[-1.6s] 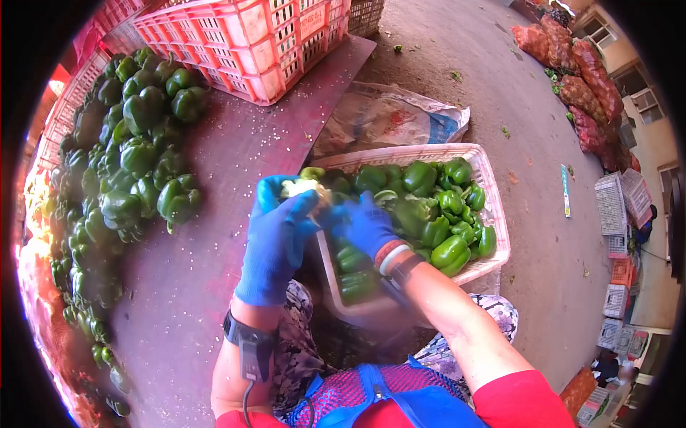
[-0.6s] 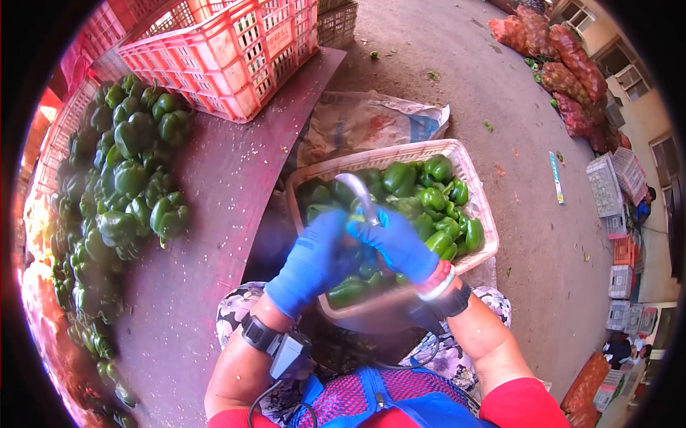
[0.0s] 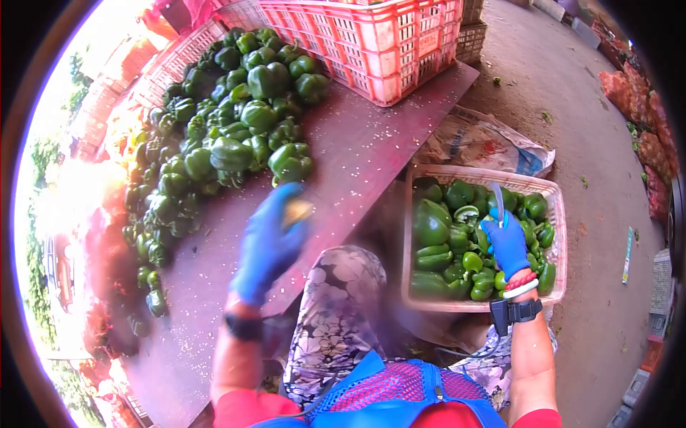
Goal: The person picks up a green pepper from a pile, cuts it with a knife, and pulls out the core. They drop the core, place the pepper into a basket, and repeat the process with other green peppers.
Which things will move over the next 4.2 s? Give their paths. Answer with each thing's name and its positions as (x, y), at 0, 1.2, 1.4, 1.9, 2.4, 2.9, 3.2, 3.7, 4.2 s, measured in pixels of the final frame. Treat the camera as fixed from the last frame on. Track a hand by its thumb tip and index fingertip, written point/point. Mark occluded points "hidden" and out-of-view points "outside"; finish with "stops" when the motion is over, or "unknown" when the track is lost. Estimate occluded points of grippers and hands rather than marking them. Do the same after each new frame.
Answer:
curved knife with wooden handle: (499, 209) (466, 239) (469, 247) (473, 242) (491, 235) (506, 204) (444, 183) (455, 191) (452, 192)
pale pepper core: (297, 211) (176, 330) stops
green bell pepper: (290, 163) (434, 204) (457, 215) (455, 208) (465, 243) (399, 179) (392, 176) (414, 177) (414, 178)
left hand: (301, 218)/(295, 191) (429, 213)/(431, 195) (453, 227)/(446, 207) (442, 217)/(450, 200) (456, 259)/(459, 235) (406, 180)/(397, 161) (364, 160)/(387, 157) (395, 171)/(406, 159) (392, 170)/(405, 160)
right hand: (487, 218)/(490, 217) (453, 236)/(469, 197) (462, 244)/(478, 205) (469, 249)/(482, 219) (466, 265)/(472, 205) (480, 214)/(483, 194) (443, 196)/(449, 178) (460, 200)/(457, 182) (459, 206)/(457, 183)

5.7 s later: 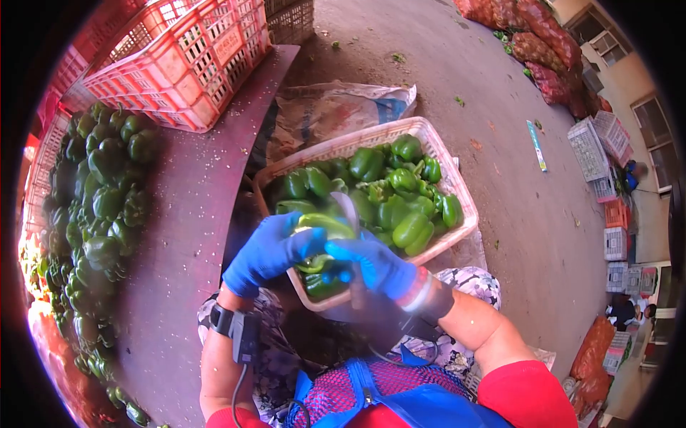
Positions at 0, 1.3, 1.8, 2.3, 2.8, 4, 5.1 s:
curved knife with wooden handle: (352, 225) (362, 168) (345, 166) (330, 164) hidden (342, 208) (383, 211)
green bell pepper: (324, 235) (349, 188) (350, 168) hidden hidden hidden hidden
pale pepper core: hidden (257, 196) (265, 201) (263, 197) (256, 185) (308, 236) hidden
left hand: (324, 236)/(328, 226) (244, 172)/(262, 186) (252, 177)/(268, 191) (239, 177)/(273, 190) (245, 187)/(277, 183) (318, 262)/(319, 230) outside
right hand: (333, 240)/(318, 239) (353, 175)/(355, 167) (348, 186)/(352, 148) (333, 177)/(336, 169) (335, 171)/(333, 161) (331, 233)/(321, 224) (363, 173)/(371, 181)

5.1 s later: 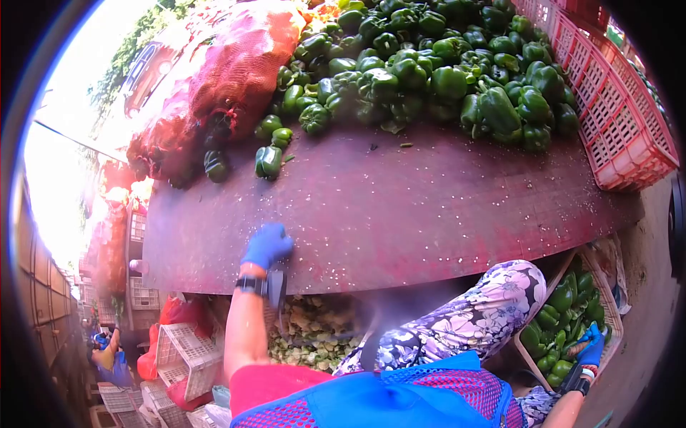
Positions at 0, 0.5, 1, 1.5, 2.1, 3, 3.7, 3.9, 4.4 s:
curved knife with wooden handle: (579, 347) (583, 353) (586, 343) (599, 344) (598, 342) (604, 350) (608, 346) stops
green bell pepper: (268, 163) (271, 157) (355, 169) (593, 281) (587, 317) (610, 308) (601, 318) (602, 317) (594, 332)
left hand: (288, 240)/(282, 238) (280, 160)/(257, 140) (326, 157)/(367, 156) (607, 262)/(609, 272) (606, 301)/(595, 298) (607, 326)/(609, 321) (601, 336)/(607, 302) (600, 338)/(613, 300) (588, 349)/(609, 317)
right hand: (600, 322)/(596, 329) (599, 329)/(594, 341) (599, 318)/(598, 327) (607, 330)/(601, 317) (606, 329)/(595, 321) (604, 346)/(603, 329) (588, 330)/(604, 316) (585, 325)/(600, 310) (609, 346)/(608, 324)

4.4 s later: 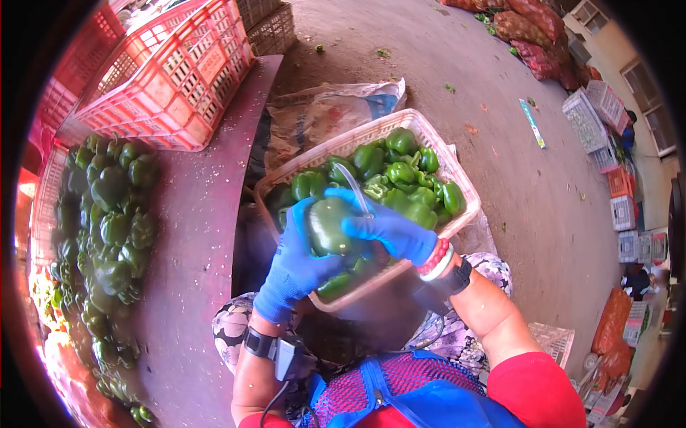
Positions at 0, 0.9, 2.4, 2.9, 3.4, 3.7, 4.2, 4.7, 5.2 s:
curved knife with wooden handle: (359, 198) (367, 224) (336, 223) (422, 203) (441, 207) (436, 198) (402, 199) (364, 196) (360, 209)
green bell pepper: (333, 226) (240, 192) (339, 243) (340, 235) (341, 207) hidden hidden hidden hidden
pale pepper core: hidden (258, 180) hidden (410, 178) (424, 196) (414, 193) (347, 224) (326, 230) hidden
left hand: (344, 254)/(316, 201) (215, 202)/(244, 172) (346, 236)/(344, 226) (334, 218)/(339, 196) (365, 212)/(349, 180) (364, 210)/(345, 180) (347, 233)/(357, 221) (337, 237)/(326, 219) (211, 403)/(203, 395)
right hand: (348, 222)/(332, 196) (365, 250)/(351, 217) (351, 242)/(356, 222) (412, 173)/(409, 189) (432, 193)/(418, 201) (428, 188)/(411, 200) (383, 214)/(375, 213) (348, 209)/(341, 220) (344, 220)/(343, 218)

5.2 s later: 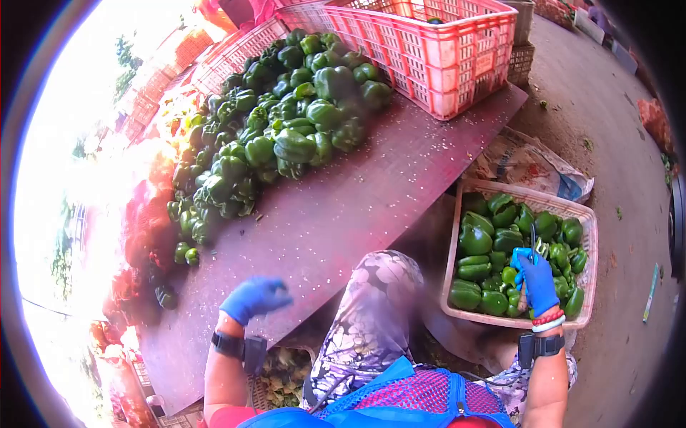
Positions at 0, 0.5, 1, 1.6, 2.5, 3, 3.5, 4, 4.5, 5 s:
curved knife with wooden handle: (532, 257) (530, 254) (499, 264) (502, 255) (497, 241) (495, 243) (512, 246) (530, 249) (545, 250) (592, 244)
green bell pepper: (294, 147) (297, 131) (479, 234) (498, 235) (497, 227) (498, 228) (491, 205) (511, 251) (513, 262) (480, 205)
left hand: (289, 301)/(284, 289) (304, 142)/(286, 119) (479, 259)/(481, 205) (502, 255)/(494, 204) (497, 237)/(494, 202) (497, 238)/(494, 206) (490, 217)/(487, 179) (510, 269)/(517, 222) (500, 268)/(517, 237) (465, 190)/(490, 182)
right hand: (518, 255)/(515, 253) (526, 234)/(519, 232) (489, 260)/(512, 212) (501, 258)/(518, 230) (497, 252)/(513, 234) (496, 252)/(516, 228) (499, 268)/(512, 246) (510, 265)/(514, 228) (538, 270)/(525, 221) (597, 246)/(570, 226)

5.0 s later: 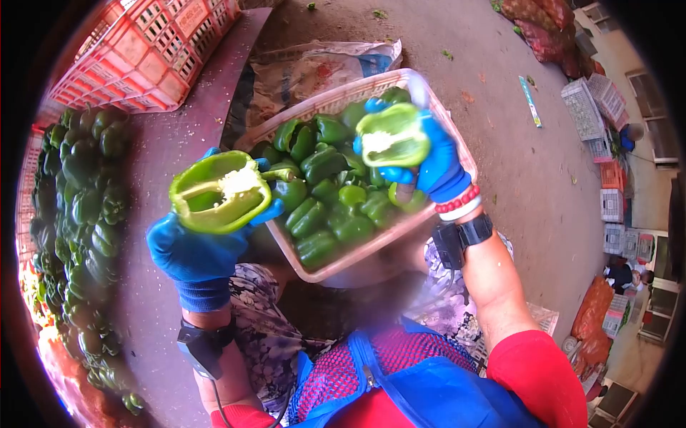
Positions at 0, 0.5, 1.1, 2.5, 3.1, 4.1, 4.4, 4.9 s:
curved knife with wooden handle: (418, 112) (346, 179) (327, 187) (340, 196) (344, 172) (255, 140) (249, 137) (360, 126)
green bell pepper: (220, 193) (218, 175) (311, 189) (324, 221) (311, 208) hidden hidden hidden
pale pepper core: (240, 180) (232, 159) hidden hidden (207, 150) (185, 173) (188, 186) hidden
left hand: (167, 216)/(217, 153) (157, 181)/(219, 141) (303, 198)/(297, 145) (312, 217)/(305, 214) (192, 154)/(214, 167) (162, 179)/(191, 183) (162, 190)/(193, 168) (188, 382)/(185, 384)
right hand: (428, 111)/(371, 110) (344, 196)/(357, 175) (322, 208)/(326, 189) (318, 210)/(306, 196) (324, 193)/(306, 182) (268, 155)/(263, 144) (263, 156)/(250, 130) (358, 101)/(345, 108)

